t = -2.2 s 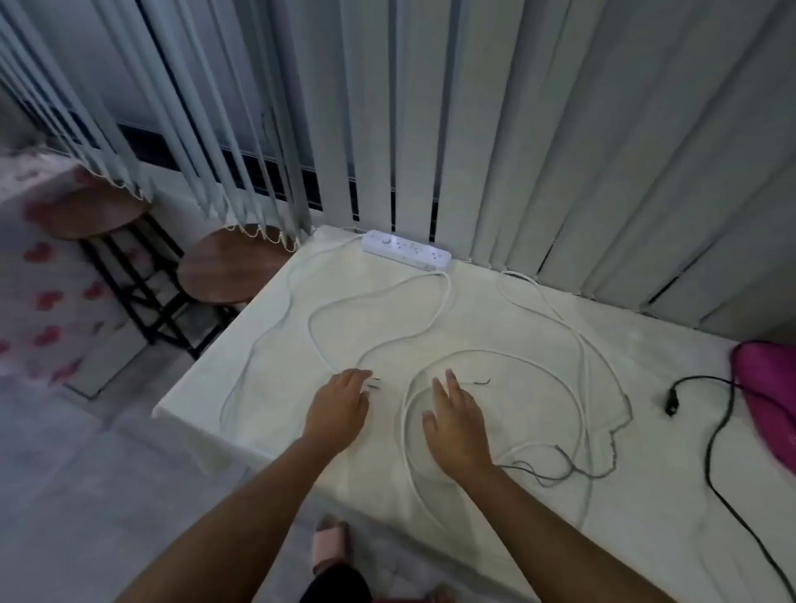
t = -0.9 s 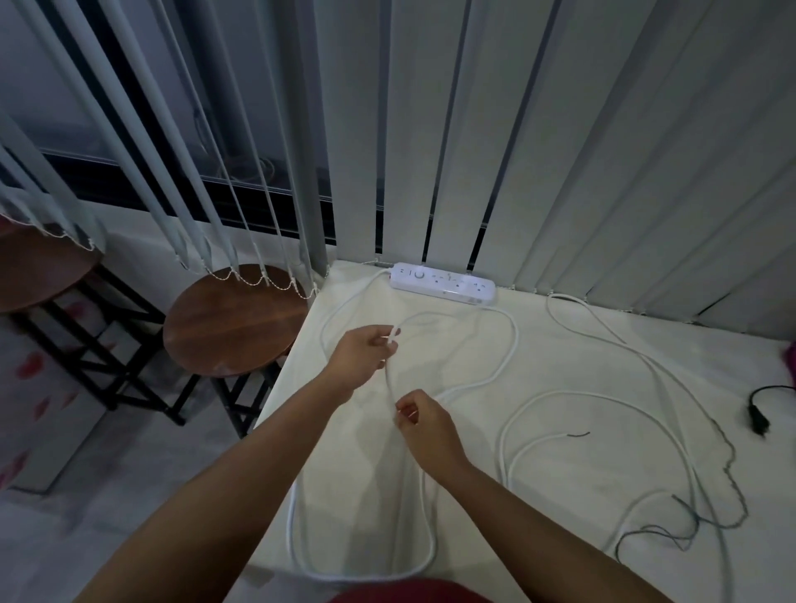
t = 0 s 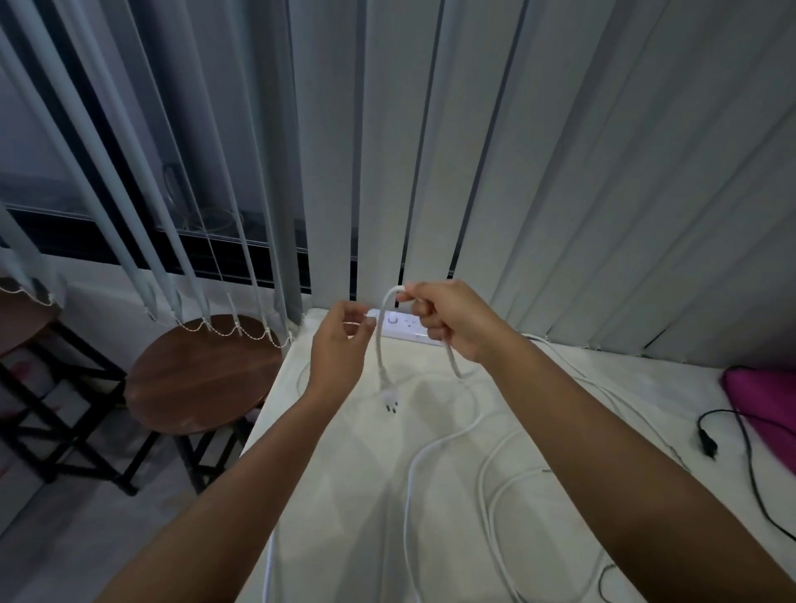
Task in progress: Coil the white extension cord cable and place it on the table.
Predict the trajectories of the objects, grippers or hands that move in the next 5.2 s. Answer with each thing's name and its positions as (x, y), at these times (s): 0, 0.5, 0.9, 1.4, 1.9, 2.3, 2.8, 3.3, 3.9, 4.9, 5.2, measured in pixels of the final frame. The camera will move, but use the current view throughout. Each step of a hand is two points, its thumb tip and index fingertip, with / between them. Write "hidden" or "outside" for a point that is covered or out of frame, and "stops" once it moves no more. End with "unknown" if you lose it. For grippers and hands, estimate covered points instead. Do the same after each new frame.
white extension cord cable: (435, 398) (455, 354) (484, 350) (538, 326) (524, 320) (524, 350) (507, 368) (540, 348) (497, 349) (450, 312) (469, 294)
left hand: (371, 315)/(370, 312) (474, 360)/(472, 362) (493, 410)/(493, 419) (476, 339)/(456, 350) (513, 298)/(514, 295) (511, 350)/(514, 352) (509, 394)/(483, 400) (447, 419)/(437, 426) (462, 306)/(477, 308) (412, 343)/(424, 344) (410, 326)/(420, 329)
right hand: (407, 287)/(397, 303) (427, 207)/(432, 219) (545, 138)/(539, 147) (705, 205)/(658, 227) (519, 360)/(506, 355) (539, 320)/(532, 318) (539, 293)/(551, 298) (589, 248)/(592, 258) (493, 358)/(491, 370) (504, 265)/(503, 260) (508, 245)/(495, 244)

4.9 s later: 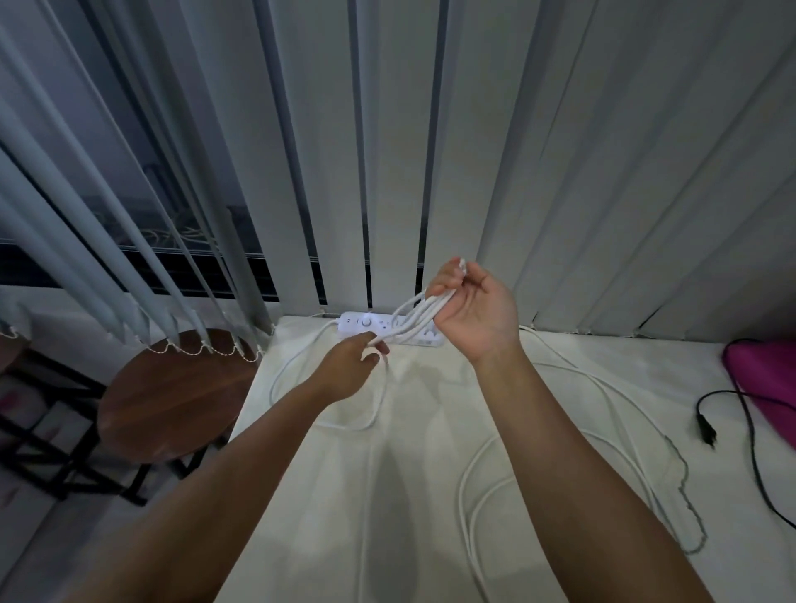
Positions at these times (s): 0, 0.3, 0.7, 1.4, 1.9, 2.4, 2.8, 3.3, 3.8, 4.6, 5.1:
white extension cord cable: (408, 323) (425, 303) (436, 340) (380, 369) (353, 360) (349, 341) (349, 353) (348, 351) (354, 351) (357, 357) (356, 360)
left hand: (375, 355)/(387, 356) (373, 336)/(384, 339) (390, 316)/(389, 318) (377, 320)/(361, 309) (334, 339)/(323, 323) (325, 363)/(323, 386) (337, 343)/(350, 364) (325, 355)/(312, 376) (341, 379)/(345, 349) (353, 374)/(351, 363) (361, 360)/(343, 341)
right hand: (459, 269)/(455, 266) (453, 252)/(437, 253) (454, 335)/(447, 346) (366, 385)/(364, 394) (361, 330)/(352, 327) (375, 330)/(366, 328) (377, 352)/(367, 351) (386, 346)/(375, 344) (391, 343)/(385, 347) (385, 349)/(376, 364) (374, 362)/(378, 355)

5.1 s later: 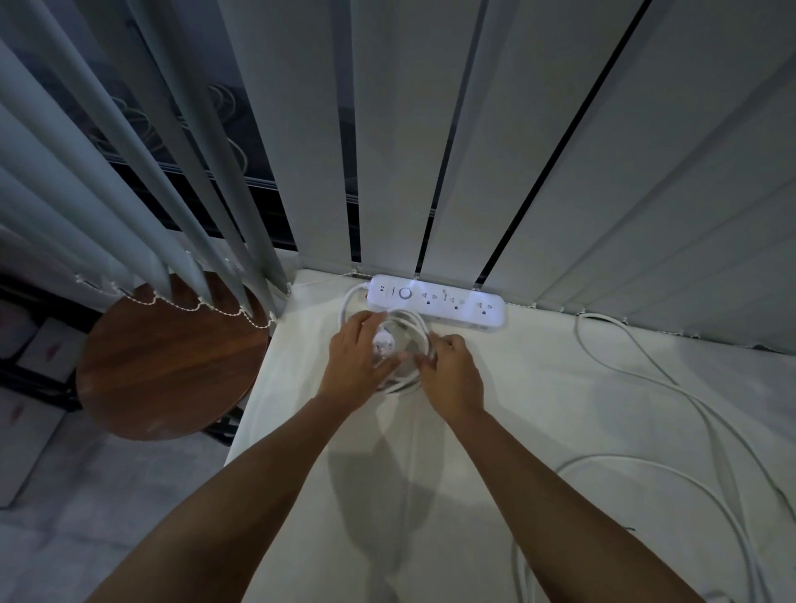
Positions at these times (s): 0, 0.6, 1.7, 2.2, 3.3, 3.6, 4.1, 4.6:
left hand: (407, 354)/(382, 322) (387, 372)/(374, 325) (389, 376)/(376, 333) (392, 380)/(386, 336) (361, 437)/(369, 409) (341, 390)/(341, 376) (342, 370)/(336, 367) (355, 364)/(344, 359)
right hand: (421, 354)/(425, 341) (424, 350)/(420, 342) (434, 344)/(438, 329) (463, 346)/(452, 352) (431, 341)/(434, 352) (436, 341)/(436, 328) (437, 332)/(432, 330) (448, 348)/(437, 340)

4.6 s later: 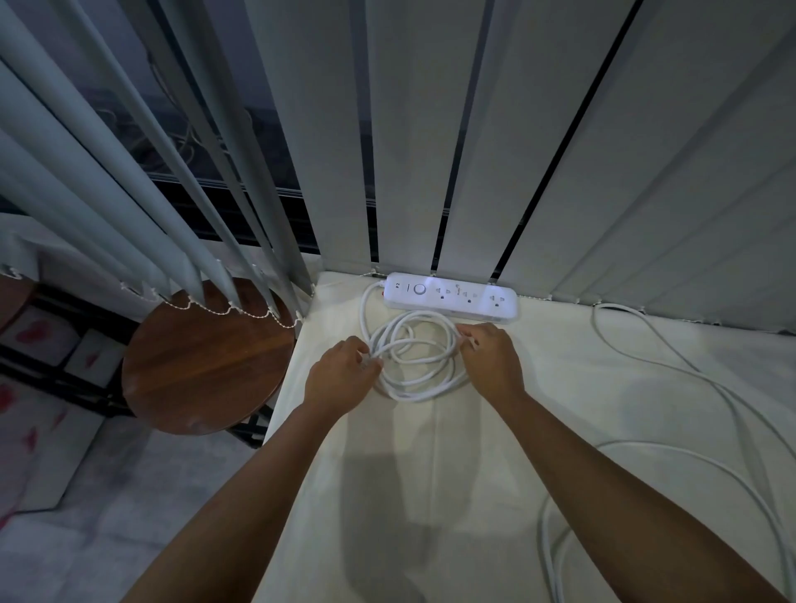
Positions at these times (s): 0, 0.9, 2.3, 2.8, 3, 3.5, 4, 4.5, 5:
left hand: (377, 357)/(366, 353) (385, 372)/(377, 383) (430, 385)/(412, 369) (440, 371)/(415, 357) (436, 376)/(422, 359) (427, 378)/(424, 356) (423, 374)/(434, 356) (409, 365)/(431, 362) (422, 365)/(426, 367)
right hand: (466, 340)/(455, 333) (455, 374)/(459, 336) (453, 354)/(454, 347) (472, 359)/(463, 334) (462, 365)/(466, 351) (460, 372)/(460, 360) (451, 377)/(456, 378) (441, 373)/(448, 370) (444, 364)/(450, 357)

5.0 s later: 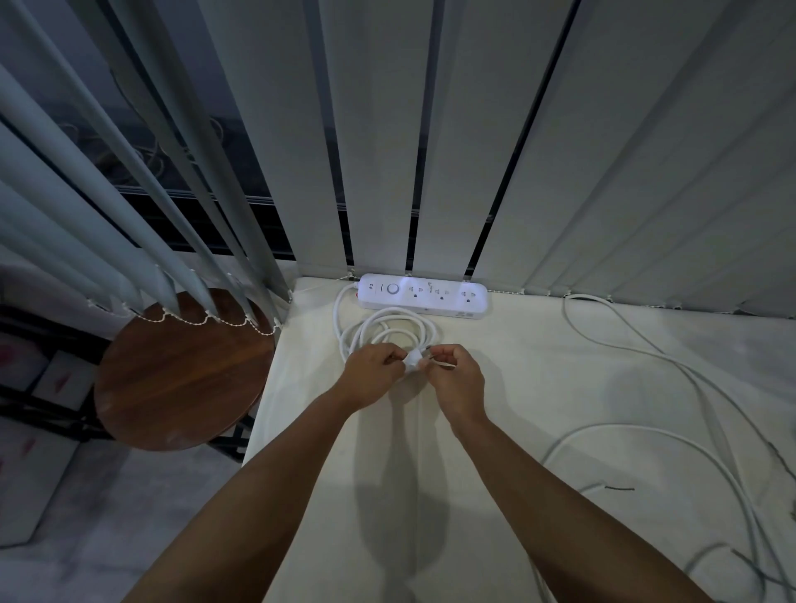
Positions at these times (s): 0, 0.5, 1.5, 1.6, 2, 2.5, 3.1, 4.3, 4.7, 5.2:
left hand: (401, 363)/(407, 365) (408, 350)/(391, 371) (417, 351)/(408, 348) (413, 355)/(407, 358) (408, 372)/(411, 355) (408, 369)/(408, 355) (414, 365)/(414, 354) (412, 362)/(417, 344) (411, 374)/(395, 335) (416, 373)/(385, 330)
right hand: (423, 360)/(428, 353) (422, 343)/(428, 345) (430, 334)/(442, 338) (436, 341)/(442, 342) (436, 322)/(437, 319) (448, 328)/(448, 324) (443, 327)/(444, 324) (421, 338)/(424, 335) (428, 330)/(426, 329) (437, 326)/(436, 330)

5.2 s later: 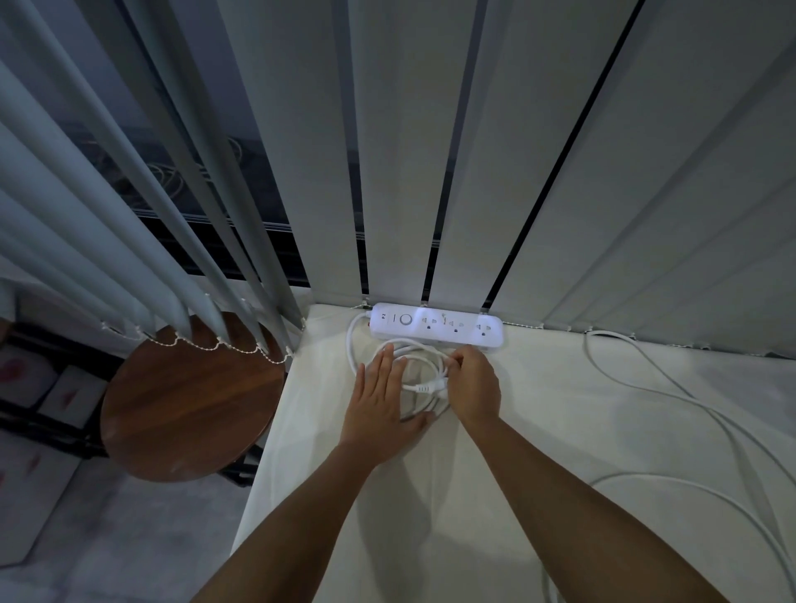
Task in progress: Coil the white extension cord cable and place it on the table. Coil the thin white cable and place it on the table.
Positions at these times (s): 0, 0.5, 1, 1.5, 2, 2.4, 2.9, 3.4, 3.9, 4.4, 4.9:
thin white cable with bare wire ends: (687, 481) (687, 481) (687, 481) (687, 481) (687, 481) (687, 481) (687, 481) (687, 481) (687, 481) (688, 566) (684, 544)
left hand: (431, 411)/(399, 363) (439, 405)/(396, 351) (440, 404)/(398, 348) (442, 403)/(395, 350) (443, 406)/(395, 354) (433, 407)/(392, 347) (416, 402)/(389, 350) (419, 418)/(413, 380) (537, 576)/(574, 560) outside outside
right hand: (453, 360)/(452, 364) (458, 351)/(453, 355) (439, 352)/(432, 359) (451, 356)/(441, 362) (455, 362)/(450, 373) (440, 384)/(445, 358) (435, 380)/(443, 351) (501, 442)/(501, 413) outside outside outside

